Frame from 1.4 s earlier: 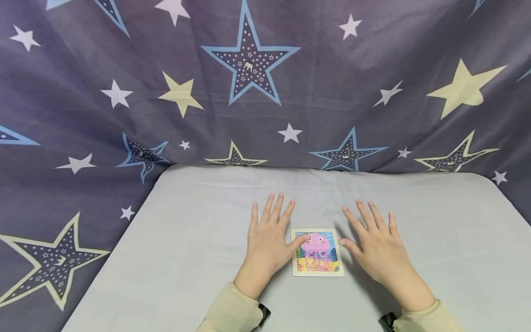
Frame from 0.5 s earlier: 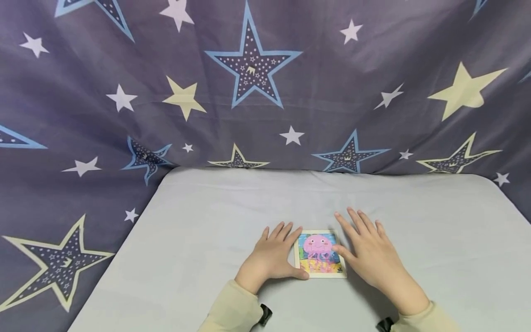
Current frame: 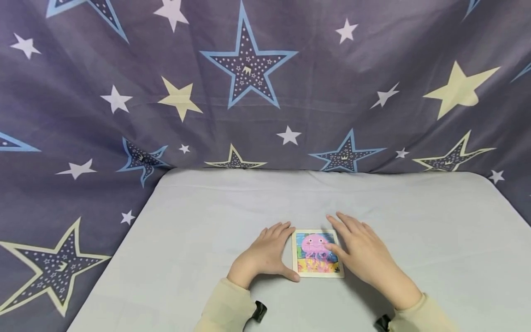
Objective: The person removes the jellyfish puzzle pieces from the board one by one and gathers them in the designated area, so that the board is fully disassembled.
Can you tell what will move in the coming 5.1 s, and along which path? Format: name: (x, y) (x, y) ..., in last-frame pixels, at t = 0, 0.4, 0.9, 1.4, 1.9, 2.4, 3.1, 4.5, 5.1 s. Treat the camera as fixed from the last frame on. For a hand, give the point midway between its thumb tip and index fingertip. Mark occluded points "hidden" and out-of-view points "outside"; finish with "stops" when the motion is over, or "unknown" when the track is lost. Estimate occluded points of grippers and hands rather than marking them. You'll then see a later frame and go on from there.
right hand: (320, 229) (311, 234) (300, 241) (297, 239) (299, 237) (298, 237) (295, 242) stops

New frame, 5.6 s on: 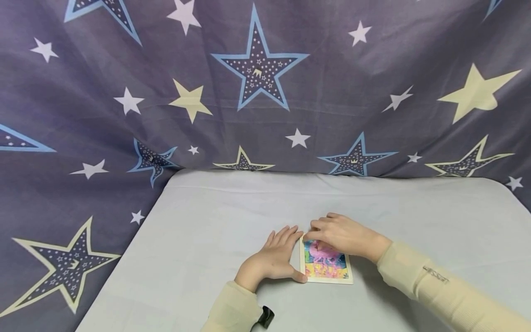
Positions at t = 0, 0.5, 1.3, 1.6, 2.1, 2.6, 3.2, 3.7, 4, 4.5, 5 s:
light blue and pink corner puzzle piece: (309, 243) (309, 243) (310, 242) (310, 242) (312, 243) (331, 236) (362, 221) (365, 215) stops
right hand: (305, 243) (302, 244) (302, 245) (302, 243) (305, 241) (324, 233) (353, 216) (357, 210) (357, 209) (346, 216) (325, 234)

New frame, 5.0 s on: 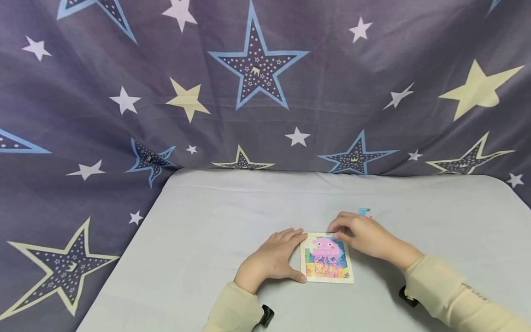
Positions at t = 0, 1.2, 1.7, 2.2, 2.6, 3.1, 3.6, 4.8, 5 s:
pink jellyfish face puzzle piece: (325, 243) (325, 243) (325, 243) (321, 242) (322, 241) (323, 241) (324, 240) (367, 210) (377, 208)
right hand: (325, 233) (314, 244) (313, 244) (314, 243) (313, 241) (316, 241) (317, 239) (364, 206) (374, 203)

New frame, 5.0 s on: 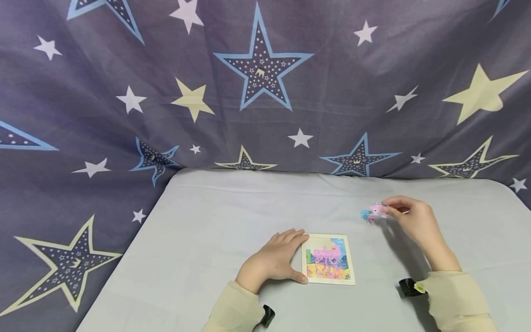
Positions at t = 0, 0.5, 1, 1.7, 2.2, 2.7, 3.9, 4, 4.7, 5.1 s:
right hand: (376, 205) (382, 208) (381, 213) (377, 213) (358, 221) (340, 231) (329, 246) (329, 247) (330, 246) (331, 242)

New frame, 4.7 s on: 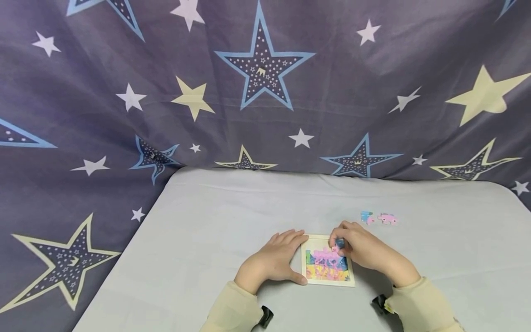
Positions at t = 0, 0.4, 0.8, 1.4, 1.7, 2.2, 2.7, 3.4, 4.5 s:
blue corner puzzle piece with pink tab: (339, 244) (338, 245) (338, 244) (337, 243) (342, 242) (364, 232) (390, 219) (407, 218) (407, 220)
right hand: (330, 247) (331, 244) (331, 244) (330, 241) (335, 237) (357, 228) (385, 216) (404, 212) (404, 213)

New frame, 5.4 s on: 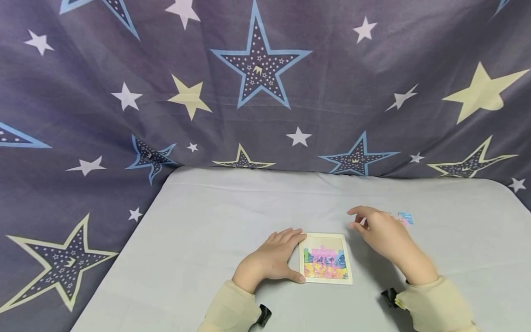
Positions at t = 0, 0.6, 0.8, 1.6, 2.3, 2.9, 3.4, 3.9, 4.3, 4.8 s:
green, blue and pink puzzle piece: (311, 256) (311, 256) (311, 256) (311, 256) (311, 255) (313, 255) (323, 248) (346, 235) (363, 230) (367, 231)
right hand: (343, 219) (319, 238) (313, 246) (309, 254) (310, 253) (311, 252) (321, 244) (343, 232) (359, 226) (365, 227)

